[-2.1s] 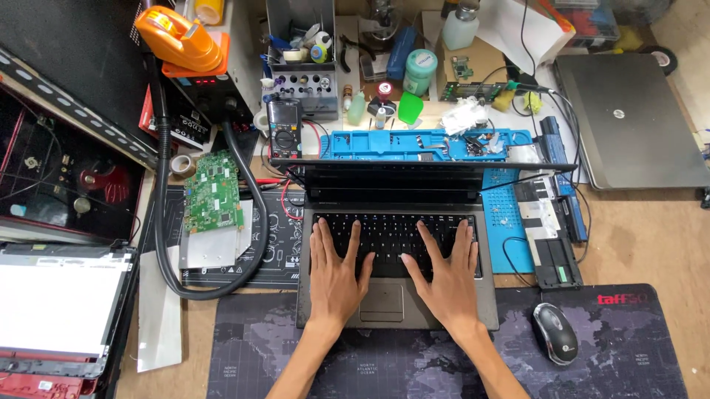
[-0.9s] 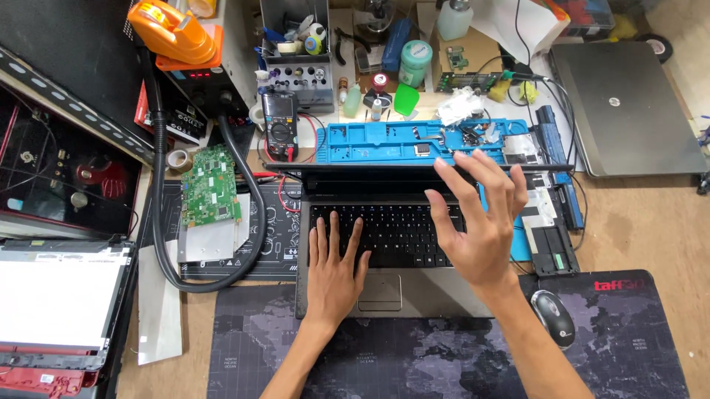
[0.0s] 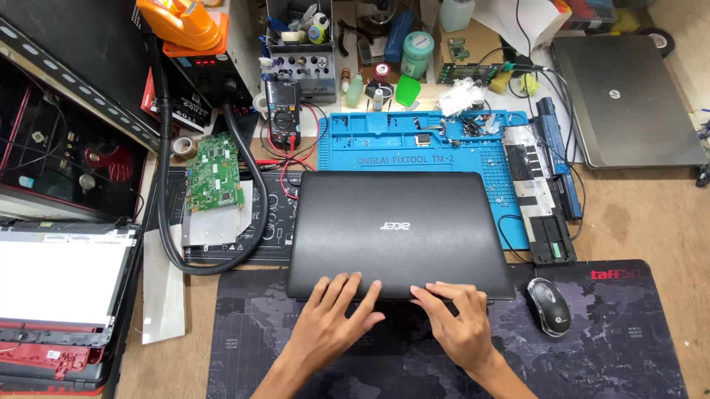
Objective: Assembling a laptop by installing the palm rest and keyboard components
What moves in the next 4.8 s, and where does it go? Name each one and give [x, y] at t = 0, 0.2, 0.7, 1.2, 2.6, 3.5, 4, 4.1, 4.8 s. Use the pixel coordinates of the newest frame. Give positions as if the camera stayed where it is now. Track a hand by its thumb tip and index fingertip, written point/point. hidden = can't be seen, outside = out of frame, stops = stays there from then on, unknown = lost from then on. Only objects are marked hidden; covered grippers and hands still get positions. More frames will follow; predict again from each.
black Acer laptop: [397, 235] [397, 236] [393, 239] [397, 231] [405, 153] [410, 194] [395, 229] [394, 231] [393, 236]
left hand: [382, 315]/[378, 286] [370, 315]/[370, 283] [348, 299]/[356, 280] [353, 291]/[350, 270] [321, 168]/[286, 123] [304, 191]/[288, 167] [310, 203]/[298, 197] [312, 204]/[302, 199] [318, 206]/[303, 202]
right hand: [418, 298]/[414, 289] [414, 303]/[414, 291] [409, 307]/[410, 290] [413, 291]/[416, 277] [505, 164]/[527, 138] [523, 192]/[554, 163] [489, 185]/[498, 175] [484, 187]/[493, 179] [467, 193]/[489, 175]

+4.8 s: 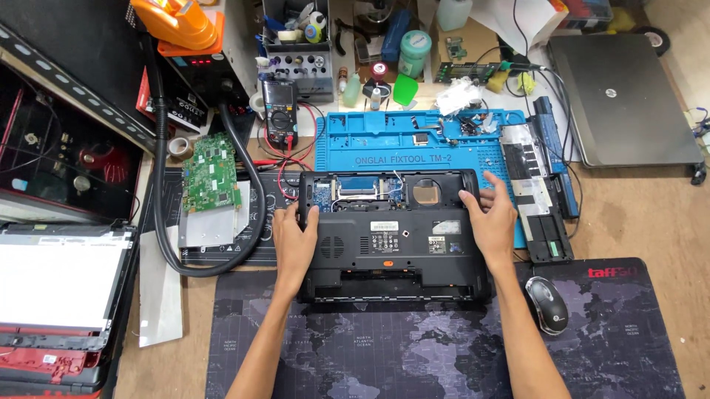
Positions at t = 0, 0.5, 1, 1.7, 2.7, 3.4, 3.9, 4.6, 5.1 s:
thin white wire: [379, 198] [379, 198] [379, 198] [379, 198] [381, 180] [362, 175] [355, 172] [363, 179] [351, 179]
left hand: [315, 207]/[300, 203] [326, 211]/[304, 188] [346, 214]/[332, 190] [346, 214]/[333, 194] [348, 218]/[335, 206] [345, 217]/[336, 205] stops
right hand: [465, 193]/[487, 175] [426, 199]/[444, 180] [397, 190]/[397, 183] [399, 193]/[405, 182] [394, 190]/[393, 182] [375, 190]/[373, 175] [365, 188]/[376, 147] [352, 197]/[351, 195] [346, 196]/[347, 196]

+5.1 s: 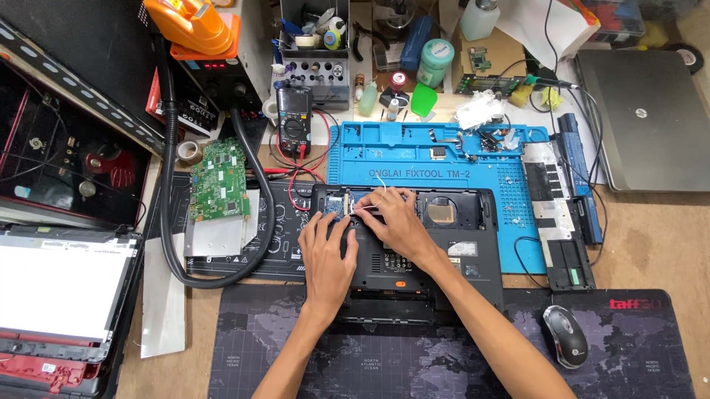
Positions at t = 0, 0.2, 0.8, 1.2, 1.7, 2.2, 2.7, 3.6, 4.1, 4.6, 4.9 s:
thin white wire: [368, 203] [369, 204] [362, 199] [365, 209] [383, 212] [375, 205] [369, 202] [373, 204] [391, 207] stops
left hand: [352, 232]/[347, 220] [350, 232]/[348, 221] [351, 232]/[349, 222] [350, 232]/[348, 221] [351, 233]/[353, 219] [350, 235]/[358, 221] [351, 239]/[359, 222] [352, 236]/[357, 219] [360, 237]/[371, 218] [371, 233]/[382, 220] [370, 235]/[382, 219]
right hand: [358, 212]/[359, 211] [357, 212]/[358, 212] [355, 214]/[360, 216] [359, 216]/[359, 212] [371, 219]/[373, 217] [368, 213]/[372, 216] [364, 214]/[372, 218] [369, 213]/[374, 213] [388, 214]/[390, 212] stops

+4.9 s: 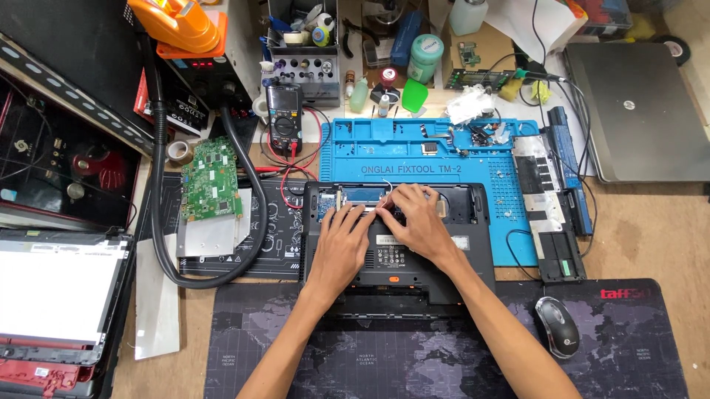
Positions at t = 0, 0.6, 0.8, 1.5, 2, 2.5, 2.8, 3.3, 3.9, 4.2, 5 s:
thin white wire: [384, 202] [384, 202] [385, 203] [385, 202] [386, 203] [386, 204] [385, 204] [384, 203] [383, 203] [387, 203] [401, 210]
right hand: [380, 211]/[385, 213] [385, 210]/[389, 212] [385, 210]/[388, 211] [385, 211]/[389, 213] [385, 210]/[390, 212] [386, 210]/[390, 212] [384, 212]/[389, 213] [382, 212]/[389, 213] [382, 210]/[388, 212] [388, 202]/[393, 202] [406, 210]/[409, 208]

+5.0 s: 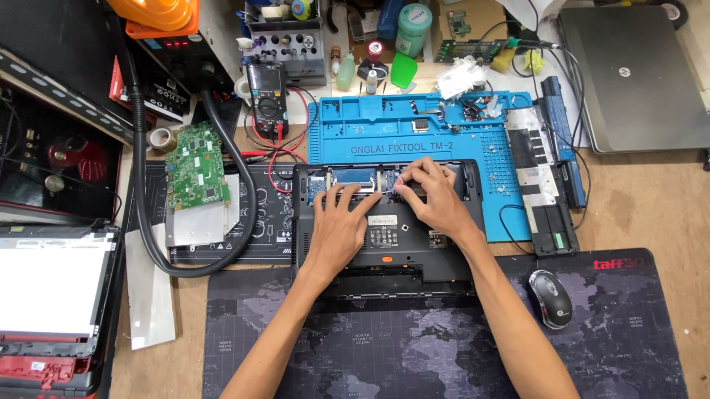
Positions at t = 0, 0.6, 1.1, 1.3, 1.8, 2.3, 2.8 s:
left hand: [357, 214]/[379, 196] [359, 213]/[384, 198] [362, 216]/[387, 198] [362, 215]/[385, 198] [366, 209]/[384, 195] [397, 177]/[399, 169] [395, 175]/[389, 180]
right hand: [397, 190]/[400, 187] [392, 191]/[398, 191] [394, 191]/[399, 195] [394, 187]/[400, 186] [402, 175]/[408, 172] [406, 179]/[406, 178] [401, 182]/[402, 181]

